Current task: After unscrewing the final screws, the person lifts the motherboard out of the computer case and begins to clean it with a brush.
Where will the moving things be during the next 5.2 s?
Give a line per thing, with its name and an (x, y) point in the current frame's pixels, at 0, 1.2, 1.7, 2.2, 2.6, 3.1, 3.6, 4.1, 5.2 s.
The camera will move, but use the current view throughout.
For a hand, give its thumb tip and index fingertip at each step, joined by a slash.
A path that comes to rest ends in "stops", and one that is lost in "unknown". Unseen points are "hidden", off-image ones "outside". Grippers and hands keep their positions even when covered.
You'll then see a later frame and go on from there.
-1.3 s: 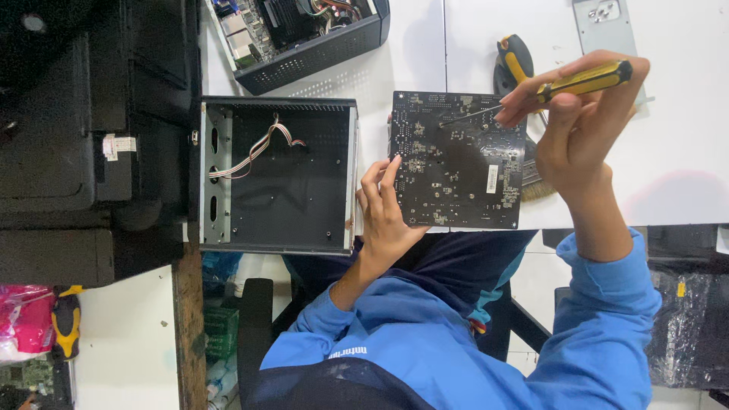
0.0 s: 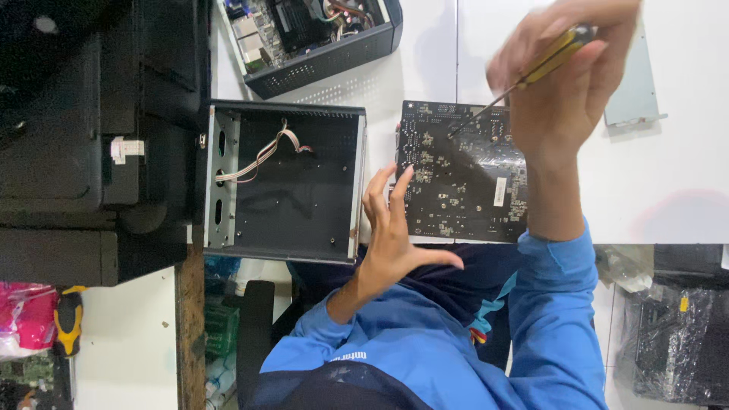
yellow and black thin screwdriver: (531, 75) (504, 74) (546, 61) (510, 57) (523, 69) (566, 59) (546, 71) (536, 76) (521, 89)
left hand: (465, 258)/(410, 169) (459, 121)/(456, 133) (466, 128)/(470, 106) (452, 133)/(455, 125) (453, 132)/(458, 120) (453, 131)/(457, 124) (453, 131)/(456, 122) (467, 125)/(475, 114) (457, 127)/(452, 130)
right hand: (596, 46)/(559, 34) (526, 46)/(471, 84) (555, 70)/(559, 47) (533, 69)/(504, 50) (551, 57)/(497, 79) (611, 72)/(572, 44) (602, 38)/(519, 100) (482, 68)/(546, 53) (454, 96)/(485, 44)

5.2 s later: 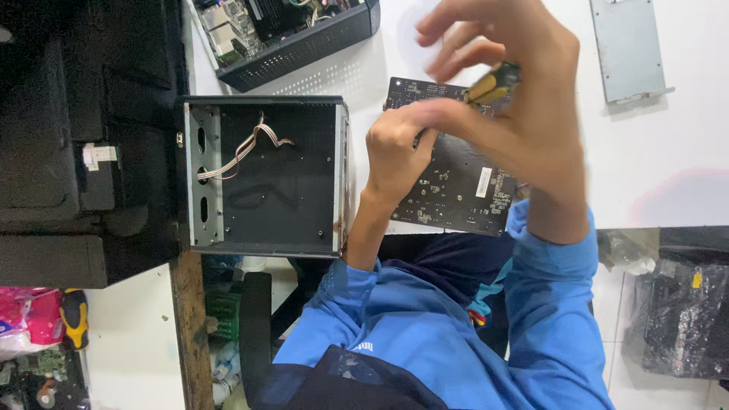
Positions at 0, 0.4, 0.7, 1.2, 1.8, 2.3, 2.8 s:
yellow and black thin screwdriver: (478, 91) (488, 80) (480, 45) (481, 80) (466, 70) (500, 108) (668, 140)
black motherboard: (451, 157) (450, 152) (450, 155) (449, 155) (455, 155) (452, 169) (450, 172)
left hand: (438, 118)/(433, 121) (446, 115)/(449, 109) (444, 116)/(446, 108) (442, 114)/(448, 108) (407, 118)/(422, 84) (407, 122)/(418, 94) (411, 217)/(421, 201)
right hand: (406, 101)/(439, 41) (469, 89)/(472, 78) (428, 40)/(509, 56) (495, 80)/(468, 42) (432, 74)/(468, 53) (484, 72)/(550, 85) (726, 178)/(707, 146)

